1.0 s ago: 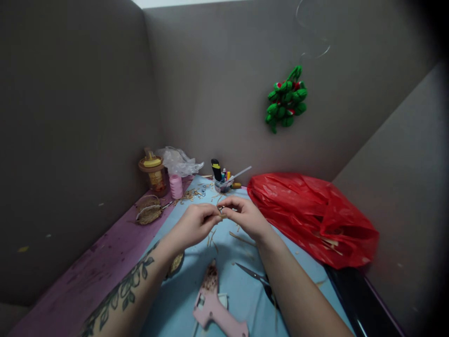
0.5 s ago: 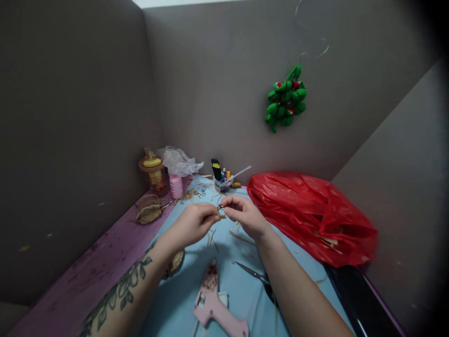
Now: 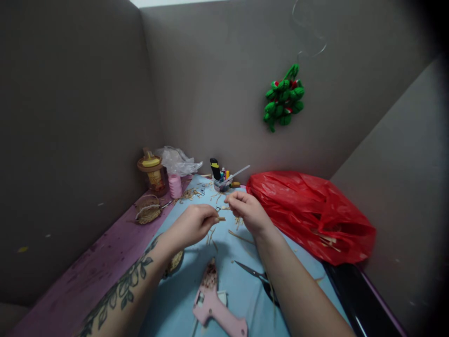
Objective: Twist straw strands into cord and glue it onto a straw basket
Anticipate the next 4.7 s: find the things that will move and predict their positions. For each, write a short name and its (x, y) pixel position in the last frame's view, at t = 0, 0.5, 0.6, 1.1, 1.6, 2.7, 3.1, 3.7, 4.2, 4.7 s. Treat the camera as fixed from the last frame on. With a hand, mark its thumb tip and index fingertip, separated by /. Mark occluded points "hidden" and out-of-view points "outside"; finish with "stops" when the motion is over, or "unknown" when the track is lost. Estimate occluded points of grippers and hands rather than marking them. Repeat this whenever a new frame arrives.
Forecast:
thin straw strands: (222, 218) (221, 214) (221, 214) (220, 215) (221, 217) (221, 217) (218, 212) (222, 217) (218, 214) (211, 208)
left hand: (216, 219)/(219, 225) (218, 216)/(218, 223) (219, 218)/(219, 224) (219, 217)/(218, 225) (219, 219)/(219, 225) (217, 219)/(217, 224) (214, 215)/(215, 221) (216, 217)/(219, 223) (219, 218)/(217, 226) (214, 213)/(209, 219)
right hand: (227, 200)/(227, 204) (228, 201)/(229, 206) (232, 198)/(234, 203) (228, 195)/(228, 201) (224, 200)/(228, 207) (227, 199)/(230, 206) (230, 199)/(234, 206) (222, 202)/(226, 208) (240, 191)/(244, 196) (248, 189)/(252, 194)

